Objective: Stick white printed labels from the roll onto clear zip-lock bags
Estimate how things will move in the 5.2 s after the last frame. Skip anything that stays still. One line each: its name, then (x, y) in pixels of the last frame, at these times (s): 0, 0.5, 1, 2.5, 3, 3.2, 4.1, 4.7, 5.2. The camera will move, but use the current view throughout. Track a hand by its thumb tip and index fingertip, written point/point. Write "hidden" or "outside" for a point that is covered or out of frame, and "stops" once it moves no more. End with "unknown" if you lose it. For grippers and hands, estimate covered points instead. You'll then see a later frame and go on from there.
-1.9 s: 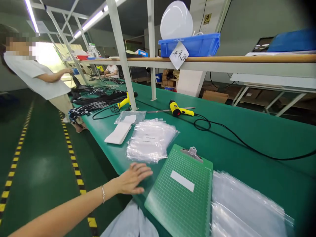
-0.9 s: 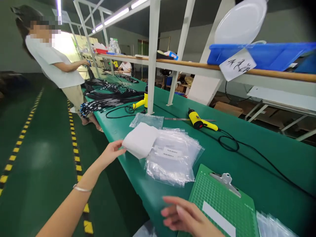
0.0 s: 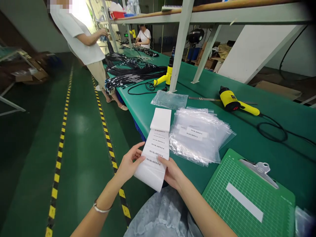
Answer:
folded strip of white labels: (157, 146) (157, 144) (157, 142) (157, 141) (157, 142) (155, 143) (156, 137) (155, 138) (153, 141)
white printed label: (154, 163) (154, 159) (154, 157) (155, 155) (156, 156) (154, 154) (158, 155) (160, 156) (155, 147)
left hand: (145, 155)/(146, 145) (145, 156)/(150, 149) (146, 151)/(147, 150) (147, 149)/(148, 146) (146, 150)/(149, 151) (144, 148)/(145, 146) (161, 158)/(163, 157) (163, 156)/(165, 155) (148, 144)/(149, 145)
right hand: (157, 156)/(154, 153) (160, 151)/(149, 152) (160, 151)/(151, 150) (162, 147)/(154, 146) (161, 148)/(151, 149) (160, 151)/(153, 150) (161, 162)/(154, 163) (164, 160)/(156, 158) (165, 159)/(162, 163)

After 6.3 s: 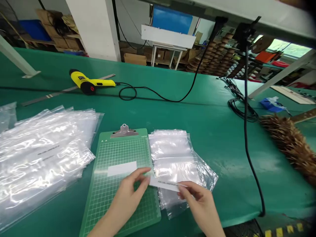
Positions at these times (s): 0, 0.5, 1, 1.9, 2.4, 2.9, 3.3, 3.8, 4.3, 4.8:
white printed label: (165, 184) (210, 174) (156, 179) (135, 128) (134, 126) (135, 127) (135, 127) (138, 126) (122, 165) (122, 169)
clear zip-lock bag: (174, 166) (176, 165) (124, 183) (116, 175) (118, 174) (119, 176) (119, 176) (119, 175) (123, 174) (122, 173)
left hand: (149, 176)/(151, 168) (159, 159)/(162, 157) (115, 182)/(115, 160) (107, 166)/(105, 139) (106, 176)/(109, 141) (105, 178)/(110, 143) (105, 179)/(107, 140) (106, 178)/(110, 142) (107, 177)/(110, 142) unknown
right hand: (180, 184)/(177, 186) (216, 180)/(218, 179) (155, 178)/(156, 181) (135, 132)/(138, 135) (134, 131)/(138, 133) (134, 133)/(138, 135) (136, 131)/(139, 135) (138, 130)/(141, 133) (125, 162)/(129, 164) (125, 166)/(130, 168)

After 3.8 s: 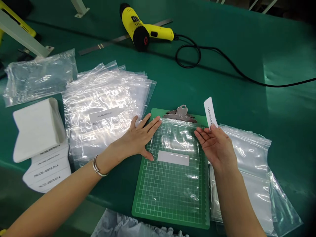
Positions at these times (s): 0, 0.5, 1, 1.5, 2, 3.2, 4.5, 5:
white printed label: (210, 114) (179, 157) (177, 160) (177, 160) (176, 159) (176, 158) (174, 168) (92, 127)
clear zip-lock bag: (173, 167) (174, 164) (174, 163) (173, 161) (173, 161) (171, 163) (170, 174) (88, 135)
right hand: (211, 122)/(210, 125) (186, 158)/(186, 159) (183, 161)/(184, 162) (183, 160)/(183, 162) (181, 159)/(182, 161) (181, 156)/(181, 164) (183, 179)/(206, 163) (134, 160)/(137, 145)

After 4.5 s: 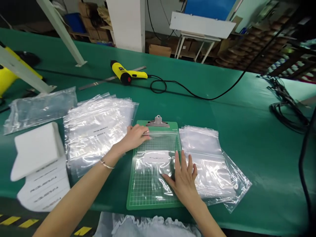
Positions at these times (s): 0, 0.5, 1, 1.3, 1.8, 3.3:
folded strip of white labels: (40, 166) (40, 166) (40, 166) (40, 166) (41, 194) (25, 203)
white printed label: (157, 158) (106, 130) (102, 130) stops
clear zip-lock bag: (156, 166) (100, 136) stops
white printed label: hidden hidden hidden hidden (10, 236) outside
left hand: (150, 135)/(146, 137) (93, 100)/(89, 93) (106, 121)/(103, 112) (3, 185)/outside outside outside
right hand: (166, 168)/(177, 150) (127, 152)/(128, 144) (118, 163)/(118, 158) (110, 180)/(112, 175) (45, 229)/(52, 222) outside/(30, 231)

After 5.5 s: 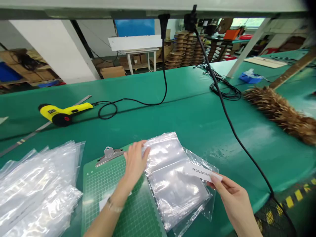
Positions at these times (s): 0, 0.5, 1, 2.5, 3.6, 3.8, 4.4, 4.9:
white printed label: (203, 173) (219, 175) hidden (123, 199) (115, 148) (116, 148) (115, 192) (115, 200)
clear zip-lock bag: (172, 178) (129, 198) (103, 226) (98, 214) (106, 211) (106, 210) (98, 211) (98, 210)
left hand: (148, 150)/(148, 147) (121, 160)/(121, 154) (104, 190)/(104, 174) (98, 215)/(98, 174) (97, 222)/(98, 174) stops
right hand: (211, 176)/(210, 173) (223, 182)/(226, 177) unknown

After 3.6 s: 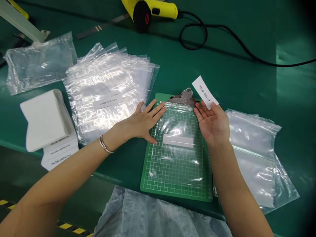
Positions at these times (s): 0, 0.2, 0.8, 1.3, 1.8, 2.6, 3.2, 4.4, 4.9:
white printed label: (205, 93) (205, 93) (190, 137) (181, 142) (181, 142) (178, 141) (182, 141) (175, 145) (136, 127)
clear zip-lock bag: (178, 146) (177, 146) (179, 145) (179, 145) (179, 144) (176, 144) (178, 146) (173, 153) (104, 113)
left hand: (157, 143)/(167, 108) (156, 143)/(166, 108) (156, 142)/(166, 108) (157, 142)/(166, 108) (160, 142)/(168, 108) (158, 142)/(168, 106) (167, 159)/(175, 142) (170, 122)/(166, 118) (94, 76)/(91, 65)
right hand: (211, 101)/(209, 99) (210, 101)/(209, 99) (197, 134)/(195, 134) (186, 142)/(185, 140) (185, 141)/(185, 140) (184, 139)/(182, 139) (196, 137)/(189, 141) (191, 161)/(196, 147) unknown

